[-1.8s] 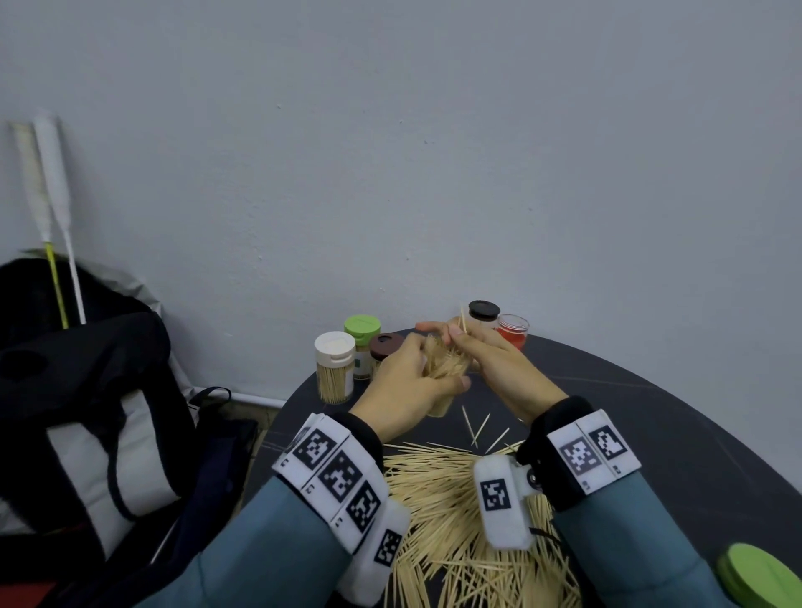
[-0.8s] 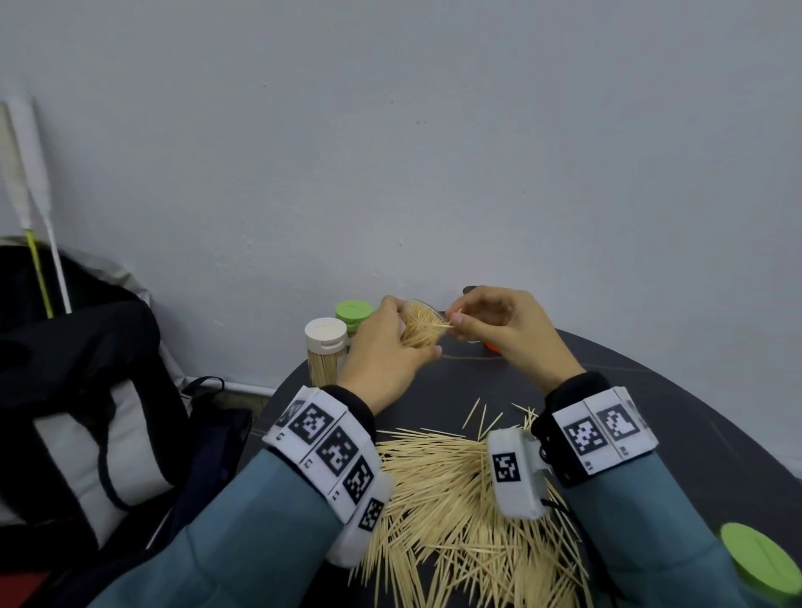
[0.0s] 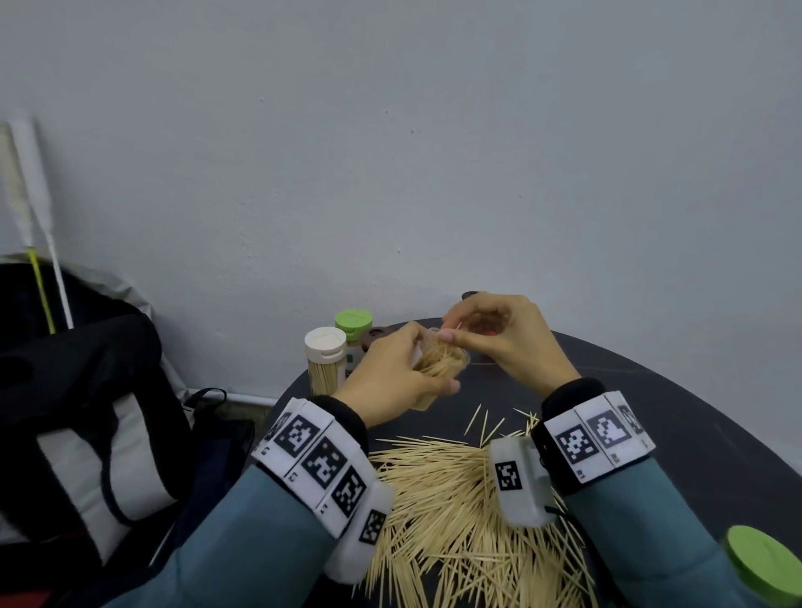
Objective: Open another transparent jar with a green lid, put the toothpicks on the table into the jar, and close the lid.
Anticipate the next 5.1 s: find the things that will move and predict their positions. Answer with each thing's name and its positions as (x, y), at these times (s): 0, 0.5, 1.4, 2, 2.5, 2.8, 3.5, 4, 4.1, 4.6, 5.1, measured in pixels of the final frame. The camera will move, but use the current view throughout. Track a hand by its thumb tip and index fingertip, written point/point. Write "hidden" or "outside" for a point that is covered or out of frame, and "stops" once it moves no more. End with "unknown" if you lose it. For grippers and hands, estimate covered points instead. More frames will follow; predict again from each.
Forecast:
transparent toothpick jar: (437, 366) (424, 356) (365, 350) (364, 352) (385, 350) (407, 354) (428, 361) (447, 369) (445, 365) (443, 370) (450, 379)
bunch of toothpicks: hidden hidden hidden (427, 461) (445, 413) (464, 410) (497, 322) (474, 303) (467, 310) (457, 337) (464, 348)
left hand: (461, 381)/(441, 344) (452, 353)/(423, 325) (385, 346)/(356, 309) (386, 351)/(358, 310) (412, 361)/(380, 319) (429, 367)/(398, 325) (451, 383)/(424, 340) (471, 386)/(446, 348) (470, 375)/(442, 341) (468, 379)/(445, 337) (476, 389)/(455, 350)
right hand: (437, 335)/(440, 330) (451, 315)/(427, 304) (417, 482)/(406, 439) (425, 471)/(422, 448) (461, 439)/(459, 429) (476, 421)/(473, 427) (479, 308)/(475, 316) (471, 279)/(460, 289) (457, 291)/(448, 306) (448, 336)/(414, 331) (445, 325)/(441, 347)

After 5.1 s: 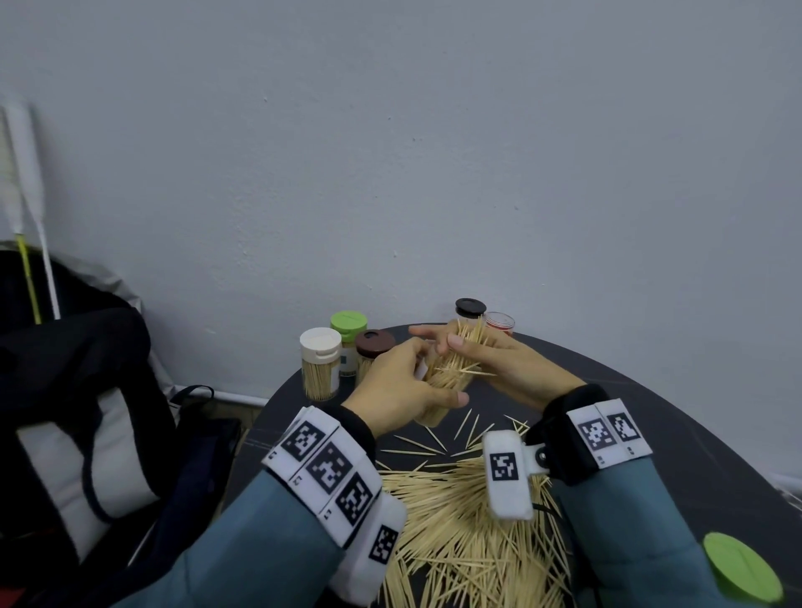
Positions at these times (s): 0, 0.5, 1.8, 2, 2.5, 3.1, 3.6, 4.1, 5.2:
transparent toothpick jar: (444, 382) (441, 382) (429, 379) (426, 376) (413, 360) (446, 388) (464, 396) (457, 385) (458, 386)
left hand: (469, 394)/(450, 355) (470, 383)/(445, 353) (455, 390)/(439, 351) (453, 384)/(437, 351) (442, 367)/(412, 333) (475, 411)/(458, 363) (490, 421)/(471, 373) (482, 410)/(463, 362) (484, 411)/(463, 367)
right hand: (442, 329)/(437, 351) (481, 288)/(442, 314) (451, 328)/(423, 311) (443, 310)/(410, 312) (436, 337)/(428, 332) (466, 372)/(467, 369) (507, 354)/(502, 355) (529, 445)/(511, 427) (508, 498)/(479, 474)

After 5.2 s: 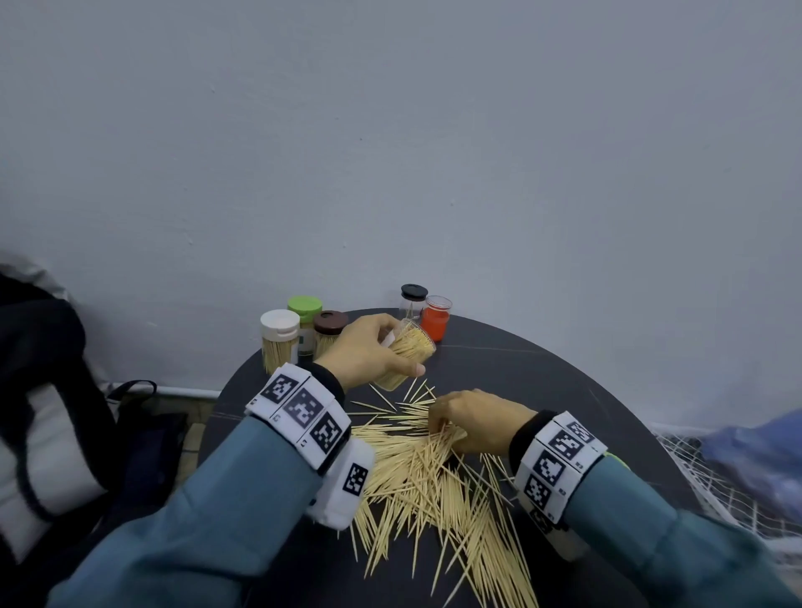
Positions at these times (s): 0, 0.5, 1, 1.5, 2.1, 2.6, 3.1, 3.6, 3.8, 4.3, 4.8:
bunch of toothpicks: (447, 435) (446, 421) (441, 401) (463, 334) (424, 318) (424, 340) (417, 345) hidden hidden hidden hidden
left hand: (427, 369)/(410, 336) (419, 369)/(401, 331) (418, 367)/(400, 330) (420, 376)/(408, 342) (427, 368)/(411, 339) (436, 377)/(418, 340) (436, 371)/(416, 346) (426, 364)/(403, 331) (429, 379)/(412, 339) (423, 385)/(409, 342) (416, 376)/(398, 337)
right hand: (448, 441)/(425, 426) (456, 422)/(441, 410) (446, 403)/(447, 402) (453, 326)/(444, 330) (420, 303)/(406, 300) (434, 302)/(408, 310) (428, 313)/(406, 300) (415, 330)/(405, 320) (412, 339)/(411, 334) (414, 337)/(416, 334) (414, 343)/(408, 325)

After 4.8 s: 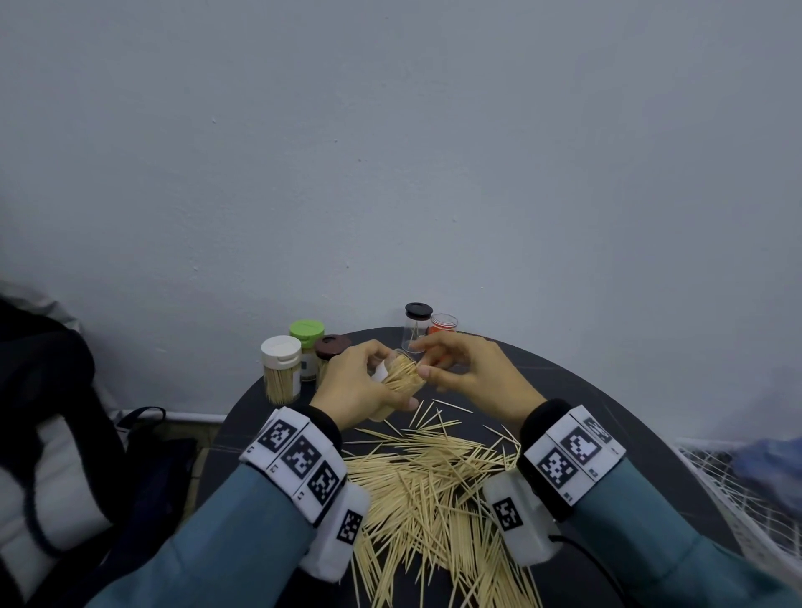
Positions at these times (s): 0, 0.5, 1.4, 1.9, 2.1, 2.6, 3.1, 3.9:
transparent toothpick jar: (396, 382) (403, 384) (400, 378) (398, 380) (399, 382) (399, 383) (399, 385) (414, 396)
bunch of toothpicks: hidden hidden hidden hidden hidden (429, 447) (428, 412) (466, 325)
left hand: (420, 403)/(400, 361) (422, 411)/(406, 368) (419, 401)/(402, 360) (419, 402)/(400, 358) (418, 405)/(399, 360) (417, 405)/(399, 358) (418, 409)/(404, 365) (429, 416)/(414, 383)
right hand: (416, 369)/(409, 349) (420, 376)/(420, 373) (434, 395)/(434, 383) (432, 455)/(435, 427) (432, 452)/(429, 426) (436, 449)/(428, 428) (440, 421)/(436, 424) (465, 299)/(450, 307)

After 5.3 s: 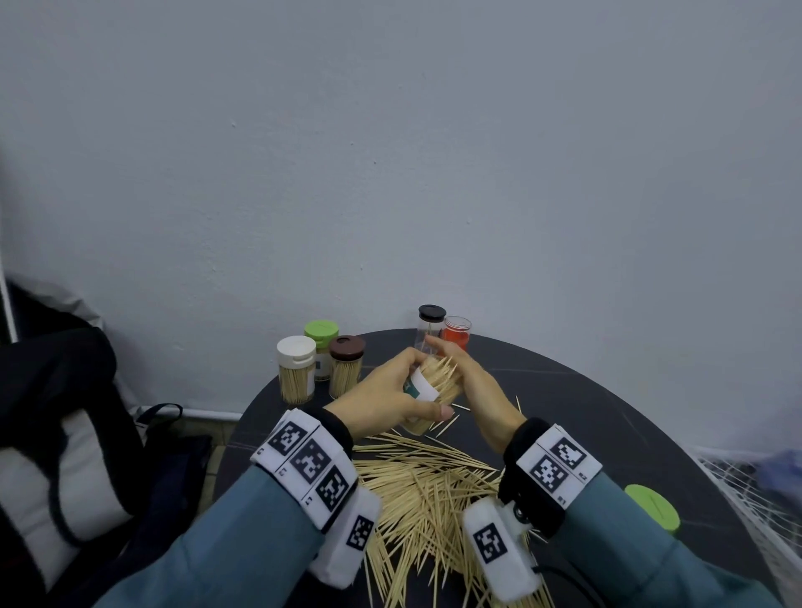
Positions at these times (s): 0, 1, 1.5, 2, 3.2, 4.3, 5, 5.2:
transparent toothpick jar: (429, 392) (382, 364) (377, 365) (376, 365) (390, 381) (400, 405) (408, 405) (413, 404)
bunch of toothpicks: hidden hidden hidden hidden (435, 472) (464, 352) (466, 350) (458, 336)
left hand: (452, 406)/(443, 364) (402, 379)/(388, 342) (398, 381)/(382, 342) (398, 384)/(376, 339) (409, 402)/(393, 361) (418, 435)/(404, 384) (427, 431)/(409, 382) (435, 428)/(416, 382)
right hand: (446, 342)/(420, 335) (423, 370)/(410, 349) (454, 412)/(422, 399) (425, 478)/(415, 448) (435, 475)/(429, 458) (453, 347)/(452, 346) (450, 346)/(449, 344) (449, 324)/(448, 323)

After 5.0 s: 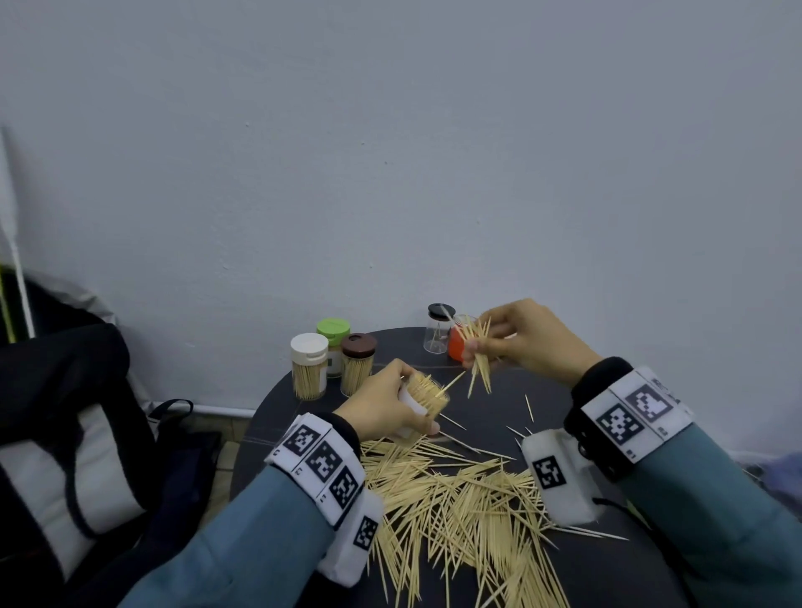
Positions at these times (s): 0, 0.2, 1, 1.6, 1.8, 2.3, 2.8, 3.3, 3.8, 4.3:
transparent toothpick jar: (420, 402) (425, 402) (422, 394) (434, 400) (431, 398) (441, 393) (473, 402) (465, 397) (469, 406) (469, 406)
bunch of toothpicks: (479, 349) (471, 334) (437, 357) (449, 380) hidden hidden hidden hidden hidden hidden
bunch of toothpicks: hidden hidden hidden hidden hidden hidden hidden hidden (522, 500) (536, 488)
left hand: (439, 428)/(421, 380) (447, 426)/(428, 380) (446, 409)/(425, 366) (457, 424)/(442, 379) (454, 417)/(440, 373) (464, 414)/(448, 367) (479, 445)/(485, 384) (471, 439)/(473, 379) (476, 450)/(479, 389) (475, 449)/(478, 390)
right hand: (463, 344)/(462, 342) (461, 322)/(460, 322) (427, 338)/(424, 342) (463, 335)/(435, 332) (447, 347)/(414, 350) (461, 350)/(447, 350) (487, 361)/(476, 350) (553, 521)/(499, 454) (516, 501)/(507, 480) (521, 482)/(516, 471)

